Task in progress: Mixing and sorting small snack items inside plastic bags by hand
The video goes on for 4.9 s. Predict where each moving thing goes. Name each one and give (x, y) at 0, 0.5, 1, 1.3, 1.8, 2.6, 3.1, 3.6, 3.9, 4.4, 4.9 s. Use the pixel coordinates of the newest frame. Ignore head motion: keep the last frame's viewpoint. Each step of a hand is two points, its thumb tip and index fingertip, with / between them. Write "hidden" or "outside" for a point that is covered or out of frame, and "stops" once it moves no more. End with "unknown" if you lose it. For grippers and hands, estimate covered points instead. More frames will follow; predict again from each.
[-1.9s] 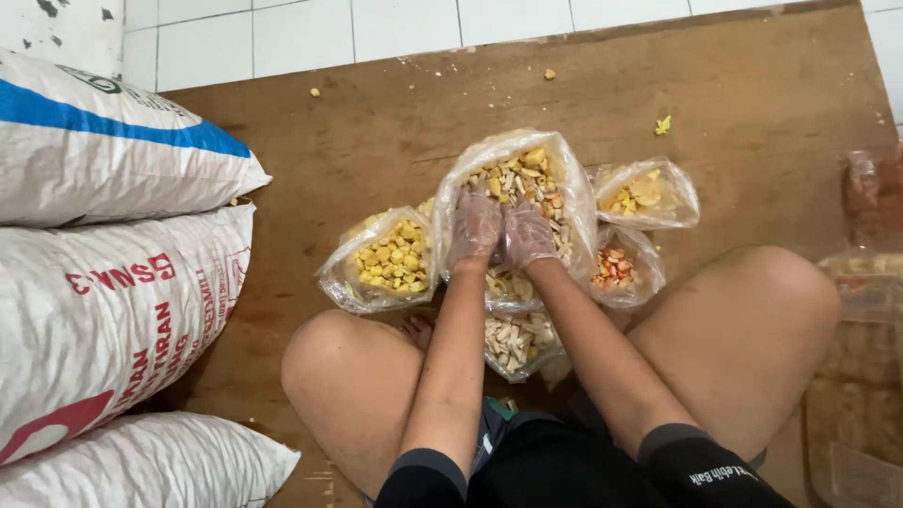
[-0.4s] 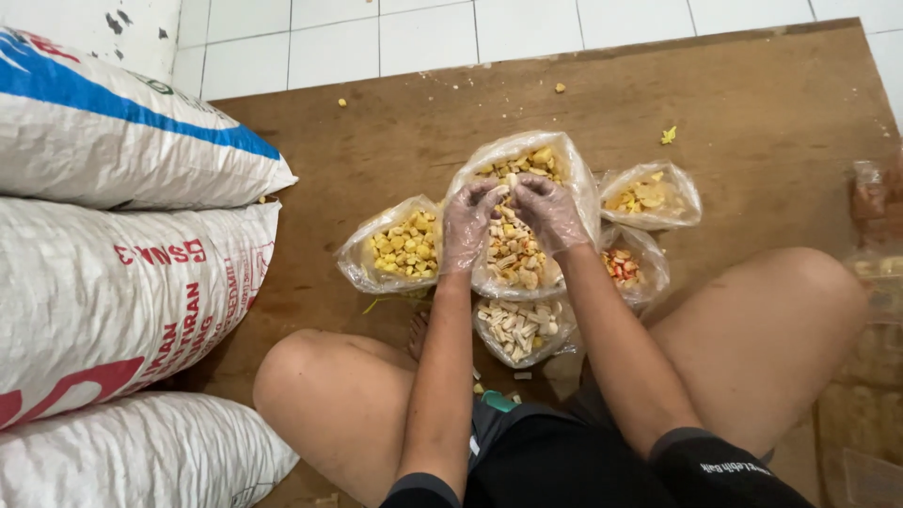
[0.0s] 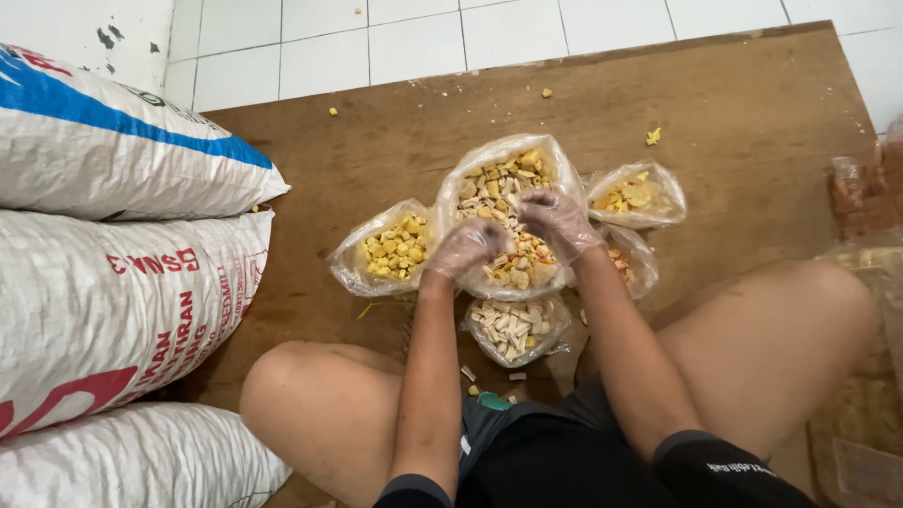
left hand: (510, 250)/(509, 244) (498, 306)/(491, 312) (507, 245)/(490, 221) (502, 231)/(488, 206) (500, 219)/(487, 205) (521, 266)/(515, 276) (508, 268)/(505, 277) (484, 306)/(476, 308) (487, 329)/(471, 323) (489, 325)/(479, 322) (489, 321)/(481, 323)
right hand: (519, 205)/(523, 196) (522, 300)/(520, 298) (515, 251)/(525, 238) (524, 254)/(535, 232) (525, 248)/(530, 227) (516, 267)/(516, 257) (517, 262)/(519, 256) (518, 270)/(524, 261) (527, 297)/(533, 288) (590, 286)/(599, 283) (561, 303)/(562, 294)

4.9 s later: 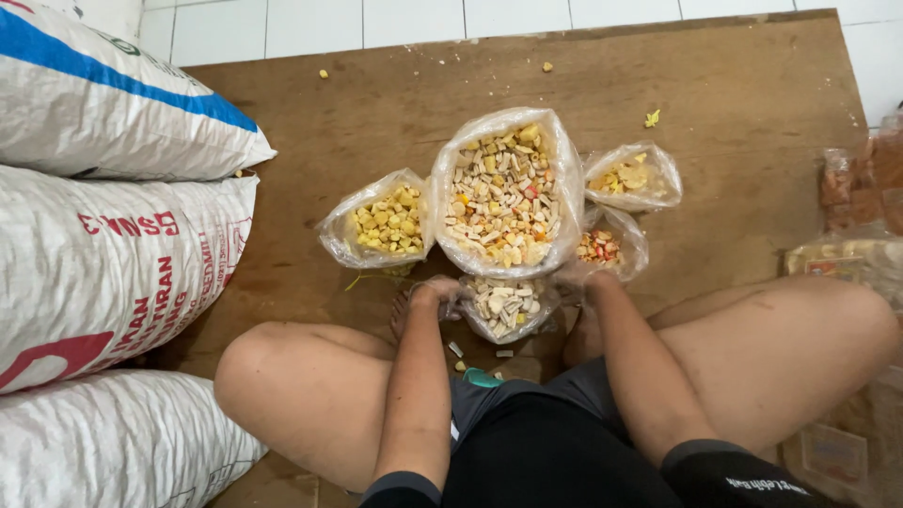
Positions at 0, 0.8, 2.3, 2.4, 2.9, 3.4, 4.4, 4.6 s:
small clear plastic bag of white snack sticks: (505, 306) (506, 305) (505, 316) (505, 314) (514, 265) (518, 201) (547, 194) (541, 192)
left hand: (475, 297)/(467, 299) (470, 271)/(472, 279) (476, 314)/(468, 317) (473, 306)/(467, 306) (464, 224)/(480, 211) (458, 164)/(465, 157) (508, 192)/(492, 165) (495, 196)/(484, 162)
right hand: (548, 281)/(549, 273) (545, 281)/(544, 285) (539, 308)/(545, 303) (538, 304)/(545, 299) (558, 225)/(557, 233) (573, 178)/(570, 132) (622, 149)/(613, 122) (610, 160)/(610, 145)

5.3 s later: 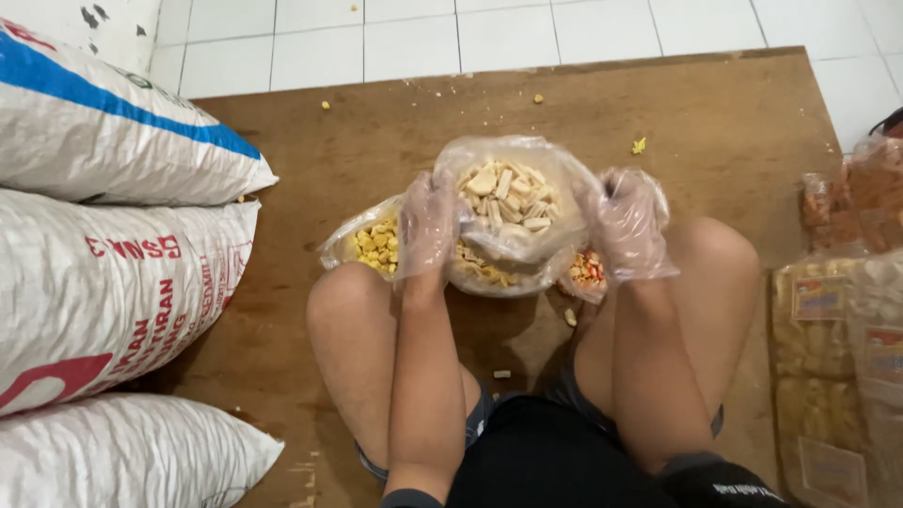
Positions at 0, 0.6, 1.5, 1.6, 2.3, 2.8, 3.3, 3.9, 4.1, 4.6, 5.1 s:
small clear plastic bag of white snack sticks: (509, 207) (505, 224) (540, 238) (542, 242) (523, 244) (514, 314) (502, 328) (498, 325) (495, 324) (511, 330) (513, 338)
left hand: (451, 169)/(454, 194) (446, 198)/(438, 182) (513, 229)/(505, 250) (526, 227)/(528, 247) (471, 216)/(459, 209) (477, 291)/(467, 311) (462, 310)/(451, 308) (470, 286)/(455, 289) (475, 282)/(460, 285) (513, 308)/(497, 310) (502, 263)/(488, 243)
right hand: (573, 186)/(585, 202) (587, 194)/(599, 191) (608, 183)/(590, 165) (603, 185)/(582, 169) (584, 199)/(598, 158) (554, 258)/(538, 251) (535, 289)/(540, 288) (488, 314)/(491, 302) (480, 318)/(489, 280) (513, 328)/(517, 297) (516, 351)/(527, 331)

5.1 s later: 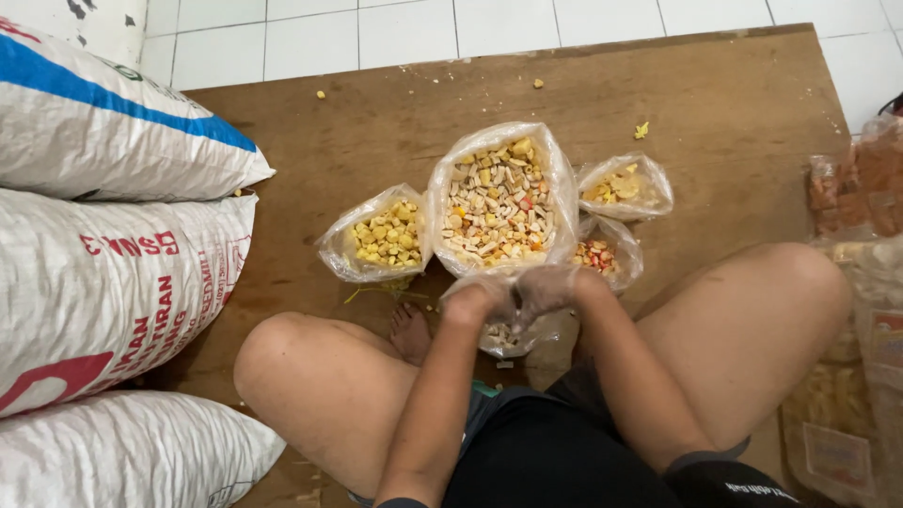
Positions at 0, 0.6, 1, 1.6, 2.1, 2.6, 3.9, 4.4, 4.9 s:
orange-yellow snack piece: hidden hidden hidden hidden hidden hidden (513, 184) (529, 185) (589, 189)
left hand: (501, 253)/(487, 232) (502, 234)/(495, 220) (481, 281)/(462, 286) (475, 255)/(471, 263) (482, 238)/(472, 223) (478, 243)/(469, 225) (499, 184)/(490, 173) (527, 191)/(524, 173) (515, 206)/(503, 196)
right hand: (516, 341)/(528, 320) (511, 240)/(512, 222) (523, 282)/(527, 271) (520, 240)/(525, 243) (520, 221)/(526, 195) (523, 218)/(533, 206) (512, 185)/(522, 175) (525, 191)/(532, 176) (575, 199)/(584, 190)

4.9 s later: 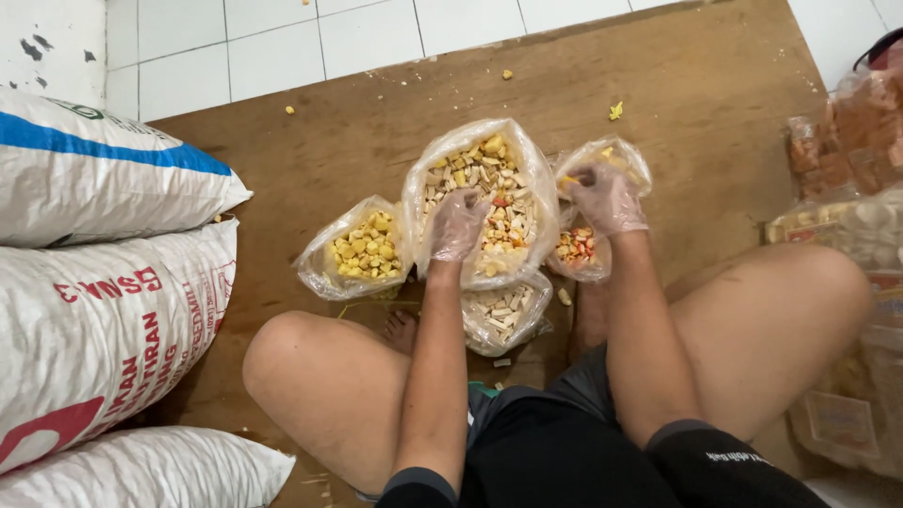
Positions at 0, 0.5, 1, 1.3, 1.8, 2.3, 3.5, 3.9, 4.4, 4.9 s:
white snack stick: hidden hidden hidden hidden hidden hidden (494, 181) (494, 182) (507, 276) hidden
left hand: (495, 205)/(483, 196) (486, 229)/(494, 222) (497, 251)/(497, 240) (495, 254)/(496, 233) (495, 253)/(487, 233) (494, 244)/(486, 244) (474, 187)/(464, 177) (498, 184)/(484, 176) (499, 270)/(499, 274) (468, 235)/(465, 239)
right hand: (556, 191)/(564, 181) (569, 198)/(578, 194) (493, 234)/(497, 227) (501, 223)/(514, 213) (503, 226)/(515, 222) (501, 236)/(513, 234) (490, 182)/(496, 172) (499, 176)/(506, 166) (519, 191)/(524, 189) (492, 235)/(490, 225)

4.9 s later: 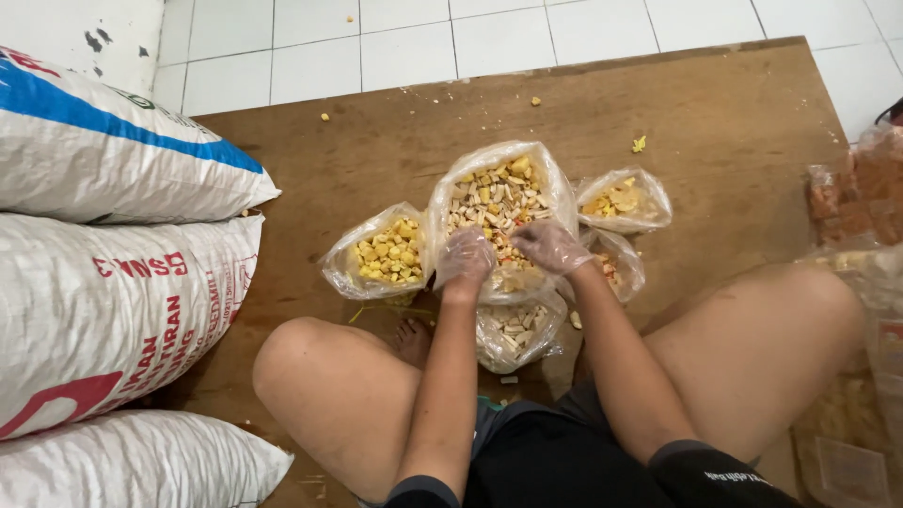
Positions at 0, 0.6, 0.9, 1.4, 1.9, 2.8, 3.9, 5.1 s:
left hand: (485, 249)/(482, 253) (478, 266)/(473, 263) (475, 262)/(471, 262) (472, 255)/(469, 256) (473, 259)/(469, 261) (486, 244)/(486, 240) (496, 217)/(493, 213) (501, 243)/(498, 236)
right hand: (510, 250)/(509, 240) (523, 250)/(529, 245) (526, 254)/(525, 247) (527, 251)/(532, 253) (522, 250)/(521, 243) (516, 236)/(517, 228) (517, 225)/(518, 223) (500, 259)/(498, 251)

